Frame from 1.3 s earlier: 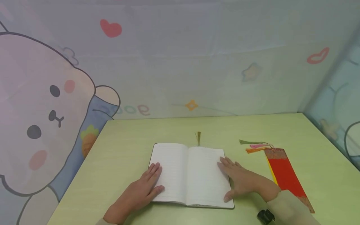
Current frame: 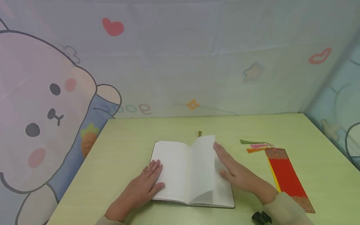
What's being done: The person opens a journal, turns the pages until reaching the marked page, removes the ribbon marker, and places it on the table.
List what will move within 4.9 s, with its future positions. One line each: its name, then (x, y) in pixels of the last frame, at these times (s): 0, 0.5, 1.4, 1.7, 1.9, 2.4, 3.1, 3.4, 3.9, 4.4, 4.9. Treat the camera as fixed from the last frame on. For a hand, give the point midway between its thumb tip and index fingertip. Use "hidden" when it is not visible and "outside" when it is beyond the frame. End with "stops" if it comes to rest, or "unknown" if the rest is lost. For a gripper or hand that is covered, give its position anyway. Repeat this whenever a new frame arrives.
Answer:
left hand: (163, 170) (163, 168) (163, 168) (163, 168) (165, 165) (172, 155) (169, 158) stops
right hand: (213, 155) (200, 152) (185, 164) (181, 168) (180, 169) (177, 167) (189, 164) (198, 166) (211, 172) (218, 181) (217, 179)

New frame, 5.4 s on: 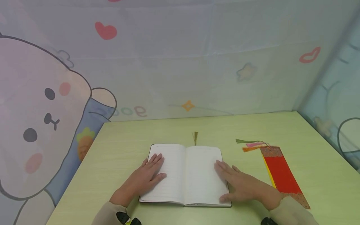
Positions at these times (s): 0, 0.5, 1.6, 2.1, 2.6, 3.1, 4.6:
right hand: (214, 177) (212, 174) (204, 152) (190, 151) (179, 160) (173, 168) (189, 162)

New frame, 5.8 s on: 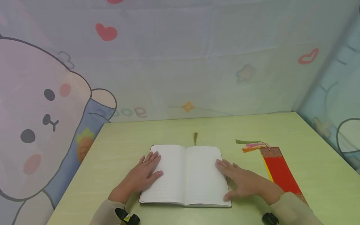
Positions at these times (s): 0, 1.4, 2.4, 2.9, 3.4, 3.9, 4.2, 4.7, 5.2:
right hand: (216, 176) (214, 170) (210, 164) (201, 164) (192, 173) (182, 171) (179, 171) (175, 173) (171, 174)

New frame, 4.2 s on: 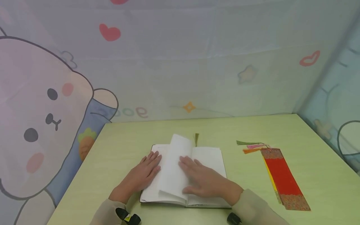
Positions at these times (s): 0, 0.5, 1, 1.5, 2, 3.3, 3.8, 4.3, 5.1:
left hand: (160, 158) (160, 157) (163, 154) (167, 154) (166, 156) stops
right hand: (180, 172) (176, 174) (172, 174) (170, 173) (179, 169) (211, 177) (212, 179) unknown

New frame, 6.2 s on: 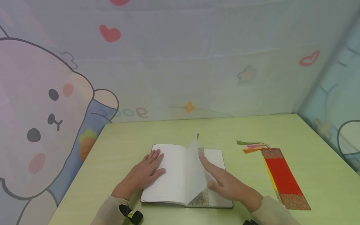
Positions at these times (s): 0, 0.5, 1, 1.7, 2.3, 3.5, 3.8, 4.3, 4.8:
cream bookmark with olive tassel: (201, 191) (201, 191) (201, 191) (201, 191) (201, 191) (201, 191) (197, 177) (197, 175) (205, 175)
right hand: (201, 164) (193, 168) (181, 170) (172, 172) (173, 169) (208, 160) (203, 162) (200, 162) (208, 161)

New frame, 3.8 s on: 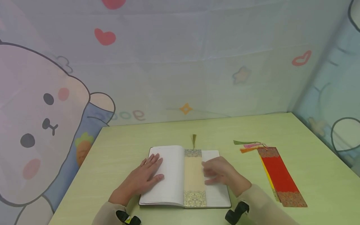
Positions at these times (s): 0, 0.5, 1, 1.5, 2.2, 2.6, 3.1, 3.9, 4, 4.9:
cream bookmark with olive tassel: (194, 177) (194, 176) (202, 175) (218, 171) (238, 169) (249, 168) (260, 169) (275, 173) stops
right hand: (200, 162) (198, 163) (206, 162) (219, 159) (238, 156) (249, 155) (259, 156) (275, 160) (276, 159) (272, 156)

